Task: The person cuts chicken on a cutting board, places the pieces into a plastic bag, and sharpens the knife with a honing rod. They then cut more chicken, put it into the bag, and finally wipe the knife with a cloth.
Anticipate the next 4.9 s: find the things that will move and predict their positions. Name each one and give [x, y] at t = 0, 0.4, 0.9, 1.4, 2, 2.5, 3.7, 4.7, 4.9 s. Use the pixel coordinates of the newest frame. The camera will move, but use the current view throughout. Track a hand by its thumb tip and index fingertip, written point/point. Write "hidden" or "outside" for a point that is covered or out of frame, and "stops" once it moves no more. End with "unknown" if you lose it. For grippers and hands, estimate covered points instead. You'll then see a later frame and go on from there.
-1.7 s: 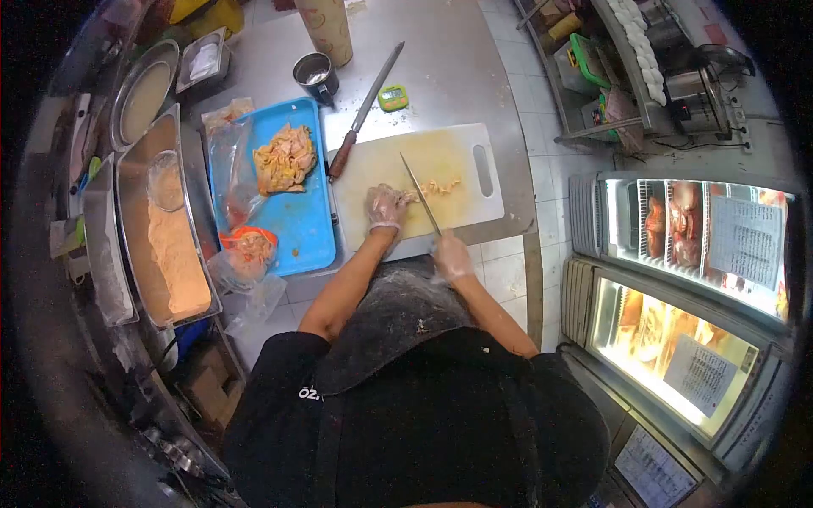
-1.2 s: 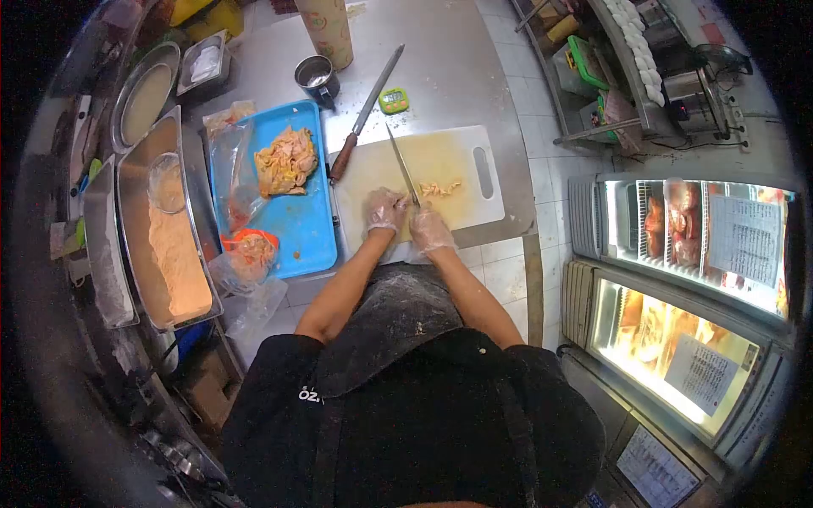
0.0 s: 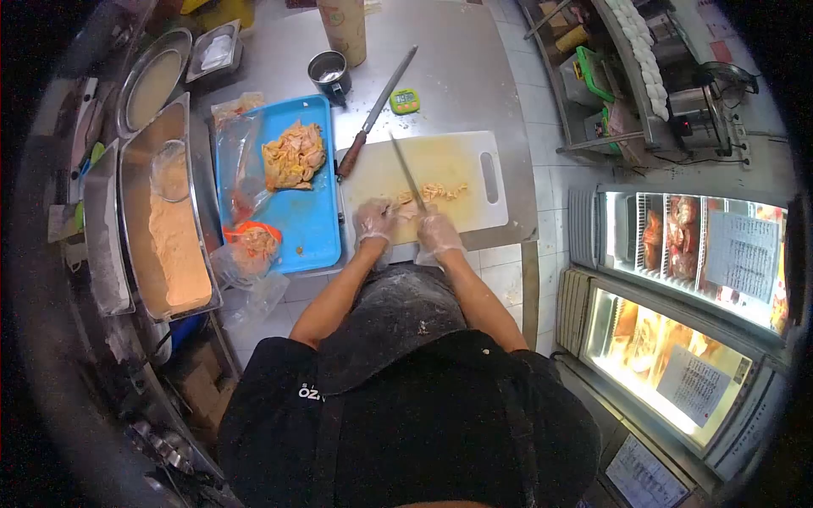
yellow-handled chef's knife: [410, 182] [412, 208] [406, 180] [417, 209] [412, 196] [418, 223] [426, 204] [465, 184] [451, 185]
handful of finely chopped chicken: [429, 194] [429, 194] [429, 194] [429, 194] [429, 194] [429, 194] [414, 196] [344, 205] [248, 257]
left hand: [399, 208]/[393, 208] [405, 216]/[400, 217] [404, 223]/[400, 219] [402, 215]/[397, 219] [404, 212]/[395, 217] [399, 216]/[392, 218] [407, 199]/[399, 186] [348, 187]/[353, 184] [228, 238]/[234, 234]
right hand: [424, 225]/[431, 218] [433, 251]/[440, 245] [421, 219]/[428, 215] [435, 248]/[441, 245] [438, 236]/[442, 230] [442, 262]/[450, 255] [447, 241]/[454, 238] [469, 229]/[475, 223] [459, 221]/[465, 218]

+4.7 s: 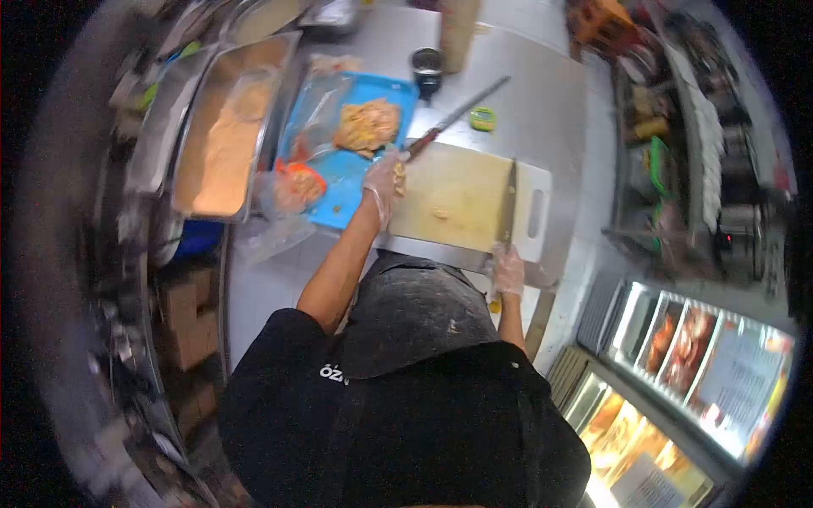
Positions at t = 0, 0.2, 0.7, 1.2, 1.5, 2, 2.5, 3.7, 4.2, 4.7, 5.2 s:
yellow-handled chef's knife: [509, 211] [498, 206] [482, 200] [492, 199] [492, 203] [494, 204] stops
clear plastic bag with orange print: [293, 189] [293, 189] [293, 192] [299, 188] [297, 176] [306, 177] [292, 177] [272, 175] [281, 170] [269, 167] [275, 147]
handful of finely chopped chicken: [398, 178] [295, 181] [280, 199] hidden hidden hidden hidden hidden hidden hidden hidden
left hand: [407, 166]/[412, 165] [283, 158]/[290, 158] [274, 193]/[274, 190] [306, 161]/[294, 168] [299, 155]/[283, 165] [289, 161]/[290, 158] [288, 151]/[276, 150] [255, 153]/[252, 161] [329, 178]/[324, 180] [249, 144]/[245, 150] [365, 120]/[352, 111]
right hand: [499, 253]/[506, 251] [492, 241]/[498, 241] [483, 234]/[488, 239] [489, 234]/[494, 238] [489, 242]/[493, 240] [488, 241]/[494, 241] [489, 241]/[495, 235] stops

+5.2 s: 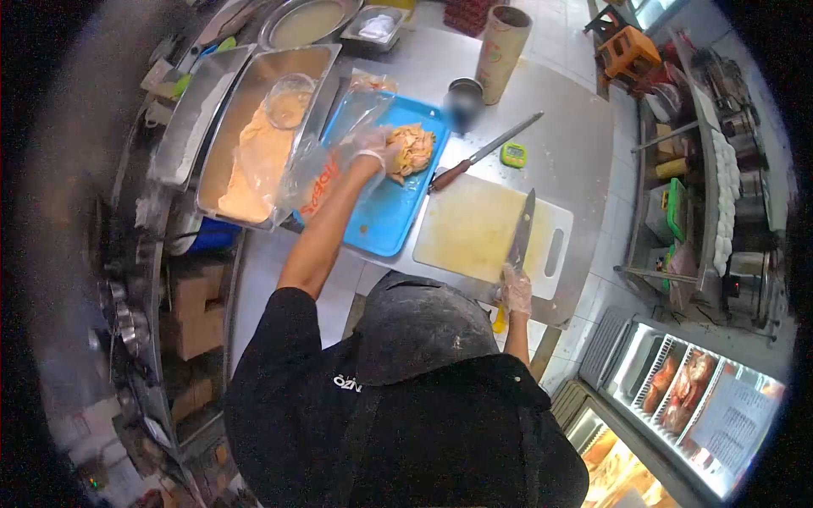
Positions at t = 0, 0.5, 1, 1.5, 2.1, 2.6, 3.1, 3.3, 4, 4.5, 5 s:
large floppy piece of raw chicken: [405, 149] [406, 146] [415, 148] [416, 150] [405, 116] [387, 105] [386, 102] [400, 146] [391, 133] [366, 128] [445, 107]
left hand: [401, 145]/[389, 133] [411, 138]/[402, 128] [420, 142]/[413, 141] [422, 138]/[412, 136] [407, 91]/[417, 102] [383, 40]/[388, 51] [381, 30]/[389, 37] [395, 121]/[389, 108] [399, 132]/[397, 133] [361, 108]/[359, 106] [437, 71]/[463, 74]

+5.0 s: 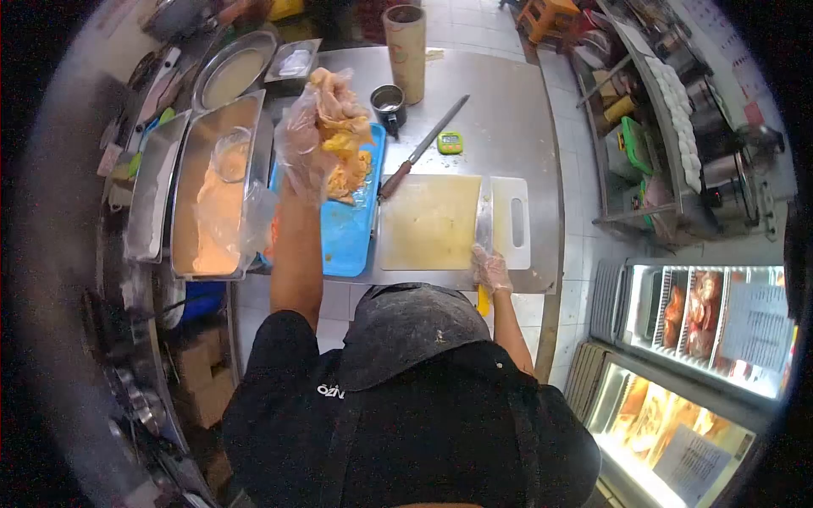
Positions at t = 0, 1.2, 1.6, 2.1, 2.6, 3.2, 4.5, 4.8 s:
yellow-handled chef's knife: [484, 222] [506, 228] [490, 224] [484, 238] [476, 242] [468, 212] [462, 246] [465, 224]
large floppy piece of raw chicken: [339, 117] [433, 218] [423, 219] [423, 221] [424, 221] [422, 219] stops
left hand: [323, 89]/[348, 83] [494, 225]/[490, 217] [477, 231]/[471, 226] [464, 231]/[460, 231] [463, 234]/[459, 232] [451, 238]/[447, 234] stops
right hand: [479, 249]/[484, 252] [503, 262]/[509, 266] [492, 260]/[498, 260] [492, 279]/[497, 277] [484, 281]/[490, 282] [473, 257]/[477, 258] [458, 281]/[466, 282] [467, 263]/[472, 262]

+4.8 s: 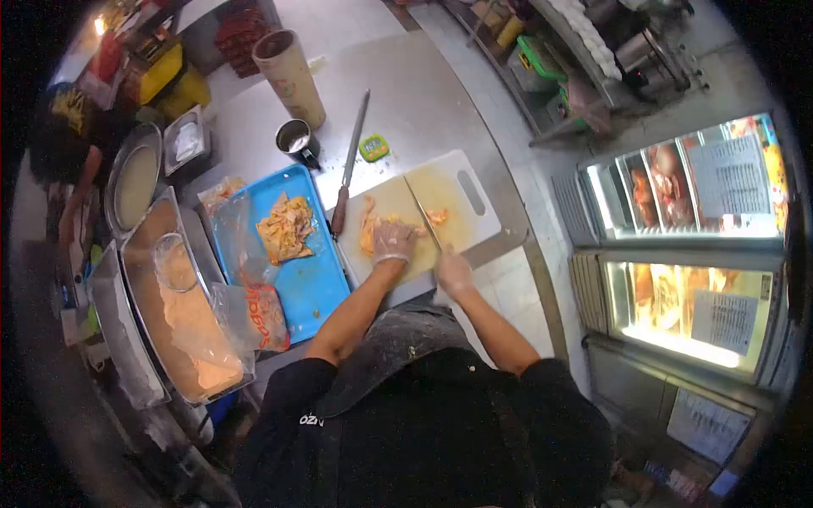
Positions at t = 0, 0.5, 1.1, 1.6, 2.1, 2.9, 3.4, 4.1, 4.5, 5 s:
yellow-handled chef's knife: [426, 221] [416, 223] [425, 240] [436, 217] [434, 227] [472, 215] [447, 222] [407, 245] [388, 234] [432, 219]
small bunch of chicken trimmings: [438, 217] [438, 217] [438, 217] [438, 217] [438, 217] [439, 207] [434, 214] [308, 273] [205, 324] hidden
left hand: [419, 235]/[413, 233] [415, 237]/[406, 234] [408, 230]/[397, 232] [402, 218]/[404, 224] [367, 208]/[372, 203] [443, 216]/[438, 208] [445, 213]/[434, 208] [301, 272]/[301, 258] [201, 321]/[204, 318] [251, 239]/[249, 240]
right hand: [446, 257]/[449, 252] [428, 264]/[433, 256] [443, 281]/[448, 277] [443, 255]/[451, 254] [451, 259]/[457, 256] [481, 251]/[486, 249] [467, 255]/[471, 248] [452, 273]/[437, 258] [432, 258]/[425, 247] [461, 257]/[458, 243]

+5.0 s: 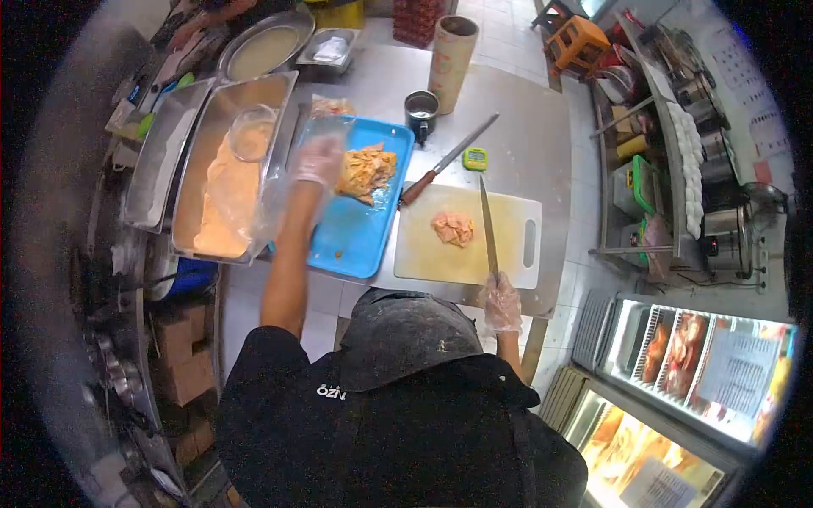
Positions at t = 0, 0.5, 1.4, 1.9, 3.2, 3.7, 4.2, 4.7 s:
yellow-handled chef's knife: [490, 239] [515, 258] [479, 203] [531, 211] [471, 198] [583, 211] [558, 175] [549, 145]
honing rod with wooden handle: [447, 160] [453, 156] [481, 212] [495, 216] [498, 199] [449, 151] [482, 183] [494, 187]
left hand: [346, 147]/[340, 149] [436, 177]/[426, 182] [440, 263]/[431, 256] [447, 262]/[436, 256] [449, 250]/[438, 242] [410, 221]/[402, 212] [442, 236]/[430, 229] [445, 242]/[430, 235]
right hand: [493, 284]/[498, 273] [495, 300]/[499, 304] [516, 227]/[522, 229] [506, 245]/[512, 246] [523, 230]/[525, 233] [570, 237]/[570, 246] [527, 219]/[529, 224] [532, 194]/[528, 206]

